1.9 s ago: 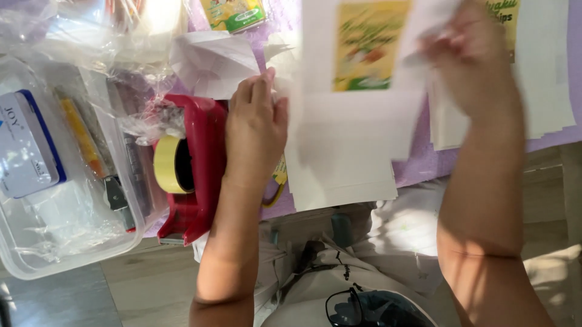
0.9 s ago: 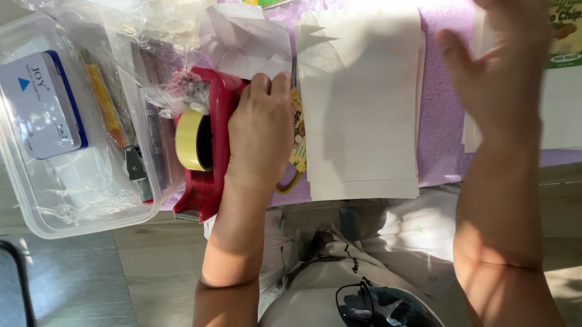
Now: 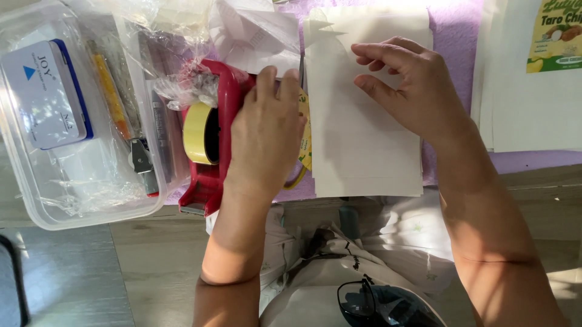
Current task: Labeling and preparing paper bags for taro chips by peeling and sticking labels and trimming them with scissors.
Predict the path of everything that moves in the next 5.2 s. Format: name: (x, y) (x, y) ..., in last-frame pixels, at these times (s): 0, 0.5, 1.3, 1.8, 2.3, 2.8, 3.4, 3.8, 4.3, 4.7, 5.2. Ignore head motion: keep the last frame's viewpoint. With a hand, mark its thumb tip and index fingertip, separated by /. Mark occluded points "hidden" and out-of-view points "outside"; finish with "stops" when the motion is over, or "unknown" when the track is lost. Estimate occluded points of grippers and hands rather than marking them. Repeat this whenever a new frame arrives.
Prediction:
yellow and green taro chips label: (303, 114) (298, 106) (361, 103) (377, 72) (358, 82) (357, 77) (396, 49) (404, 44) stops
yellow-handled scissors: (296, 168) (296, 168) (296, 168) (285, 160) (274, 152) (259, 205) (309, 141) (325, 138) (323, 134) stops
left hand: (290, 111)/(289, 76) (275, 89)/(284, 62) (318, 96)/(310, 55) (302, 132)/(295, 127) (279, 171)/(271, 167) (241, 263)/(247, 225) (324, 183)/(306, 141) (327, 180)/(309, 130) (325, 177)/(307, 126) (322, 174)/(307, 122) (322, 174)/(309, 121)
right hand: (356, 79)/(355, 49) (350, 91)/(349, 46) (365, 111)/(359, 103) (348, 84)/(351, 67) (335, 82)/(337, 78) (339, 82)/(335, 69) (360, 70)/(374, 39) (365, 69)/(380, 41) (359, 68)/(377, 34) (355, 62)/(379, 31) (355, 64)/(379, 35)

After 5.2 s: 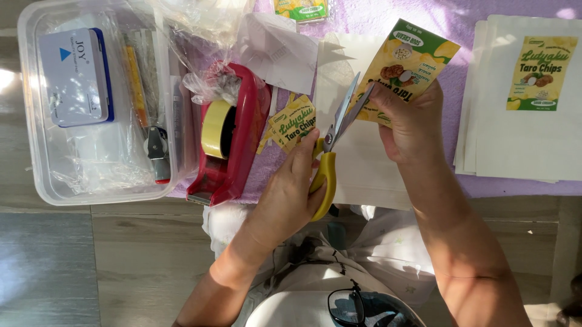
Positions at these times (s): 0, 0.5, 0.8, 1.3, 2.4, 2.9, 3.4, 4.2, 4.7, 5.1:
yellow and green taro chips label: (403, 74) (403, 74) (401, 76) (399, 74) (389, 80) (388, 81) (386, 83) (379, 88) (374, 92) (374, 92)
yellow-handled scissors: (328, 141) (328, 140) (327, 138) (327, 138) (327, 136) (328, 136) (328, 135) (326, 132) stops
left hand: (324, 180)/(318, 129) (325, 179)/(320, 128) (322, 177)/(319, 128) (323, 180)/(318, 131) (322, 179)/(317, 130) (323, 182)/(318, 131) (324, 179)/(319, 129) (331, 174)/(319, 128) stops
right hand: (363, 84)/(387, 63) (363, 85)/(386, 63) (361, 87)/(384, 61) (362, 87)/(384, 60) (351, 95)/(375, 66) (351, 95)/(375, 66) (348, 97)/(370, 69) (340, 102)/(361, 76) (336, 109)/(356, 87) (331, 109)/(351, 87)

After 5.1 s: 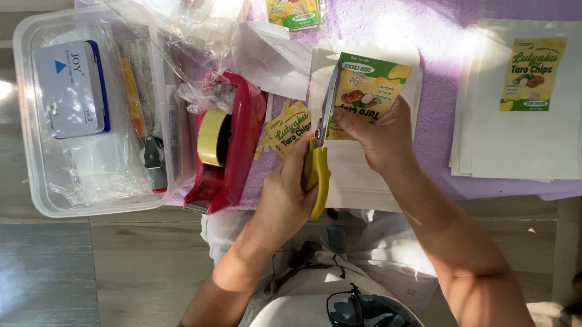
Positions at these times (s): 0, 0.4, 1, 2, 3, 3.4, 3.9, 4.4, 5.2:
yellow and green taro chips label: (367, 97) (362, 101) (373, 84) (354, 119) (378, 129) (382, 132) (383, 126) (386, 119) (386, 134)
yellow-handled scissors: (319, 134) (317, 130) (271, 154) (290, 177) stops
left hand: (327, 176)/(309, 134) (327, 169)/(309, 128) (280, 184)/(267, 154) (344, 88)/(347, 75) (349, 111)/(353, 115) (352, 118)/(355, 121) (351, 117)/(352, 117) (343, 111)/(351, 113) (352, 123)/(357, 127)
right hand: (326, 114)/(344, 92) (325, 117)/(342, 94) (377, 80)/(373, 73) (384, 86)/(386, 68) (356, 110)/(363, 107) (360, 120)/(365, 114) (362, 119)/(362, 113) (356, 113)/(359, 110) (366, 129)/(363, 123)

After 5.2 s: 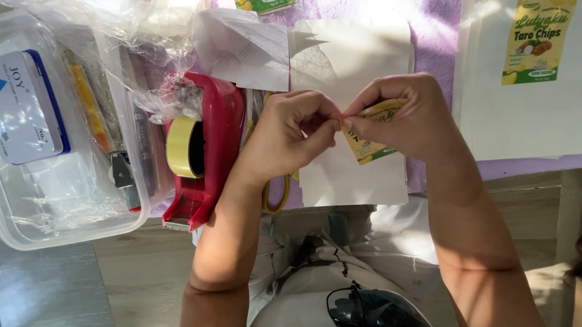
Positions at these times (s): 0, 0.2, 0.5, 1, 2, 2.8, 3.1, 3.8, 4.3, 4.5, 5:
yellow and green taro chips label: (375, 129) (375, 128) (373, 125) (374, 121) (372, 114) (375, 132) (377, 131) (374, 130) (375, 133) (375, 130) (368, 126)
left hand: (336, 121)/(341, 124) (335, 121)/(341, 124) (334, 114)/(339, 119) (336, 116)/(339, 117) (330, 108)/(339, 109) (335, 122)/(345, 129) (337, 123)/(344, 130) (335, 120)/(344, 126) (339, 123)/(346, 128) (341, 121)/(347, 124) (331, 114)/(338, 114)
right hand: (352, 123)/(349, 117) (353, 122)/(350, 116) (348, 119)/(348, 113) (347, 116)/(347, 112) (342, 108)/(344, 106) (353, 125)/(351, 118) (353, 126)/(353, 117) (351, 126)/(348, 118) (352, 127)/(350, 118) (351, 124)/(350, 115) (345, 115)/(345, 107)

